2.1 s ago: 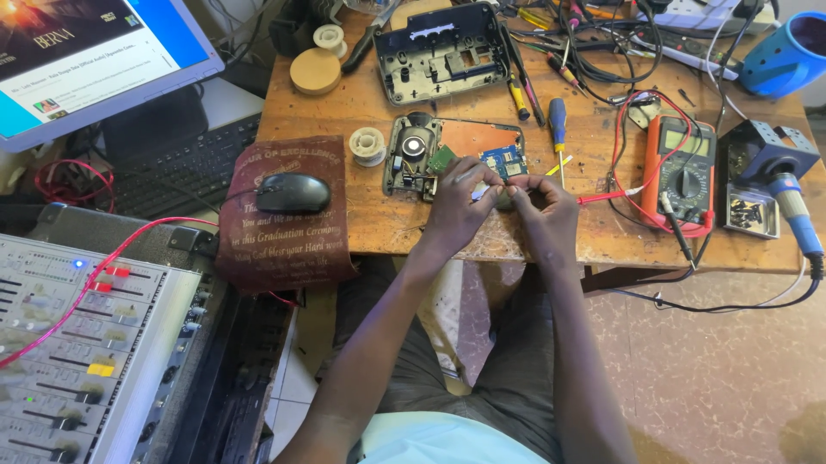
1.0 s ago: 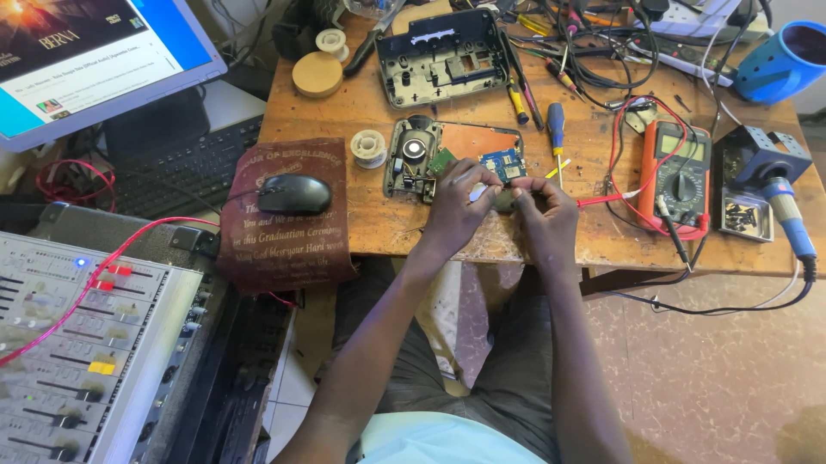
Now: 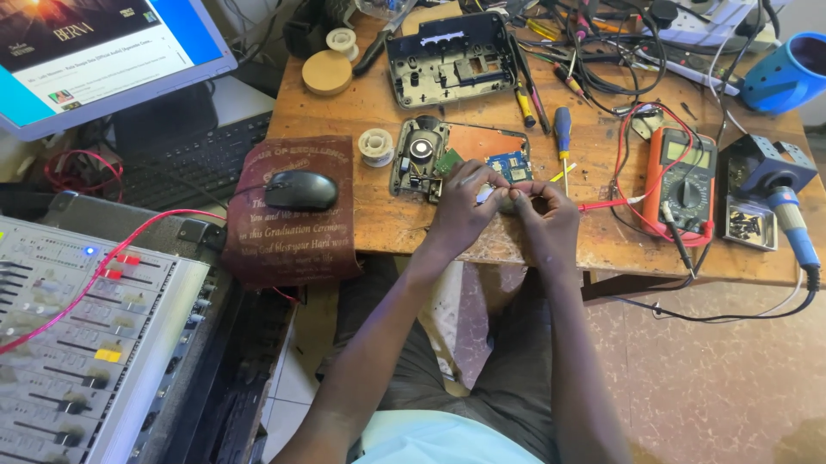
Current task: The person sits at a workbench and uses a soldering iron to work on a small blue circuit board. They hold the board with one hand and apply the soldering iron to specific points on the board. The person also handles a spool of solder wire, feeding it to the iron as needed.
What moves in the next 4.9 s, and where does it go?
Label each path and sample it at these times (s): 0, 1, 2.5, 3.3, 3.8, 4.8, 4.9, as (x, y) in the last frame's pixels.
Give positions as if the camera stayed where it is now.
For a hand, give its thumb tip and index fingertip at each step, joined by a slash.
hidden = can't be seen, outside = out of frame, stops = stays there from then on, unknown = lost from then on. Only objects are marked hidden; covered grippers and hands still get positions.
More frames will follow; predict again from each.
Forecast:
white solder wire spool: (376, 147) hidden (470, 158) stops
left hand: (507, 190)/(507, 186) (383, 148)/(386, 136) (467, 145)/(476, 139) (464, 139)/(458, 134) (479, 148)/(479, 140) (496, 161)/(483, 145) (488, 160)/(471, 141)
right hand: (513, 191)/(517, 188) (491, 175)/(498, 164) (508, 179)/(503, 177) (500, 172)/(496, 167) (502, 159)/(508, 157) (522, 203)/(529, 187) (522, 198)/(529, 184)

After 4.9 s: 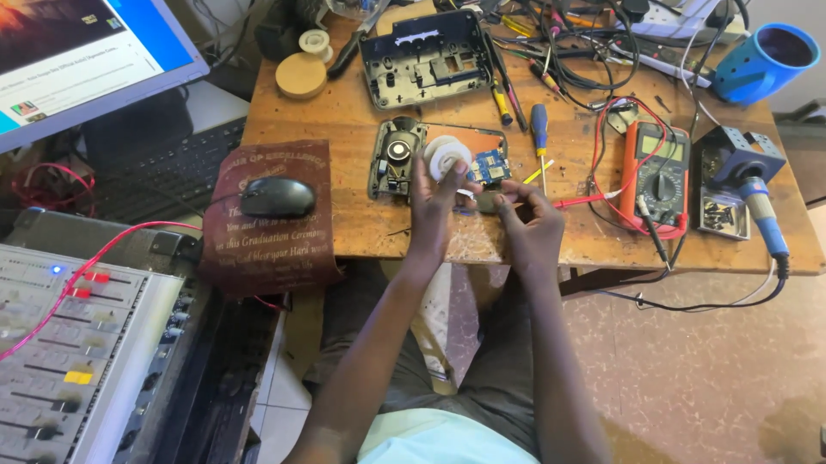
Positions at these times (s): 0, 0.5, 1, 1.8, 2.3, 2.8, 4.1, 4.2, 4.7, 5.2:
white solder wire spool: (448, 159) (462, 179) (449, 181) (449, 181) (451, 185) (488, 180) (675, 169) (728, 194) (725, 239) (728, 235)
blue-handled soldering iron: (761, 215) (761, 215) (761, 215) (761, 215) (761, 215) (761, 215) (791, 223) (792, 222) (817, 218) (809, 214)
left hand: (462, 161)/(446, 142) (468, 188)/(460, 158) (480, 189)/(472, 159) (481, 189)/(450, 162) (483, 194)/(452, 165) (532, 188)/(494, 158) (696, 198)/(687, 145) (722, 219)/(747, 174) (694, 250)/(753, 216) (684, 254)/(753, 221)
right hand: (499, 198)/(506, 184) (499, 194)/(511, 171) (505, 183)/(505, 177) (505, 191)/(499, 189) (500, 188)/(498, 192) (552, 185)/(541, 180) (812, 230)/(805, 223) (815, 230)/(808, 223) outside (817, 220)/(823, 209)

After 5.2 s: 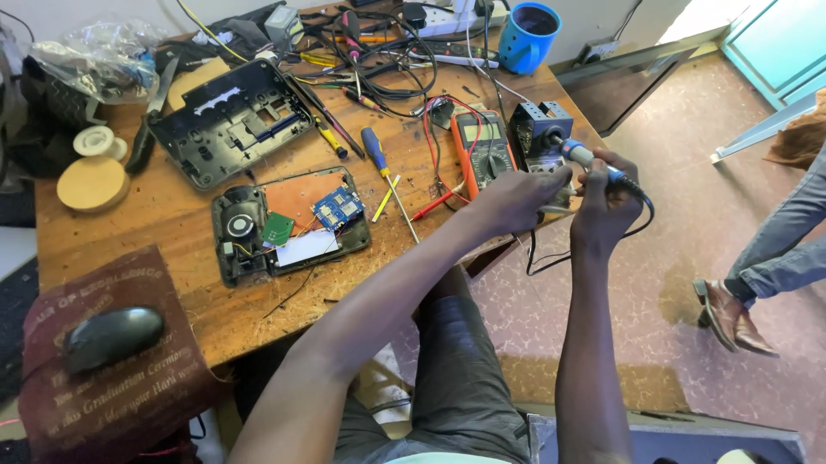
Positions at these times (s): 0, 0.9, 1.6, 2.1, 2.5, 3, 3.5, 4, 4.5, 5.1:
white solder wire spool: (555, 188) hidden (554, 201) (408, 204) (286, 249) (274, 254) (299, 247) (302, 244) stops
blue-handled soldering iron: (590, 160) (590, 166) (614, 173) (516, 168) (408, 203) (421, 227) (442, 233) stops
left hand: (533, 215)/(566, 170) (537, 224)/(551, 191) (543, 223)/(557, 190) (440, 206)/(411, 183) (321, 239)/(280, 233) (313, 247)/(266, 236) (329, 248)/(289, 233) (330, 249)/(292, 230) stops
right hand: (598, 161)/(598, 151) (582, 165)/(585, 150) (621, 182)/(626, 170) (556, 179)/(538, 168) (460, 192)/(431, 185) (436, 222)/(440, 212) (443, 227)/(455, 222) (442, 230)/(455, 229) stops

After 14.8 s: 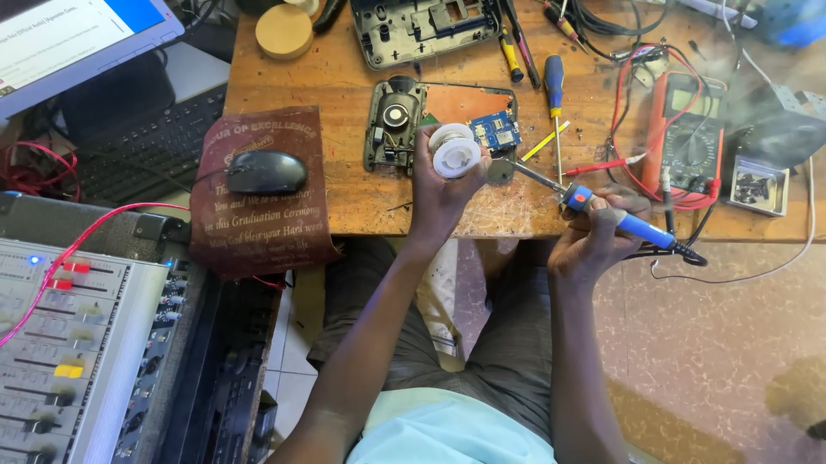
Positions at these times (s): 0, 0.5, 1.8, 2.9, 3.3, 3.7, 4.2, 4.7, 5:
right hand: (599, 193)/(615, 203) (598, 196)/(615, 205) (599, 199)/(616, 208) (607, 206)/(624, 217) (596, 200)/(612, 209) stops

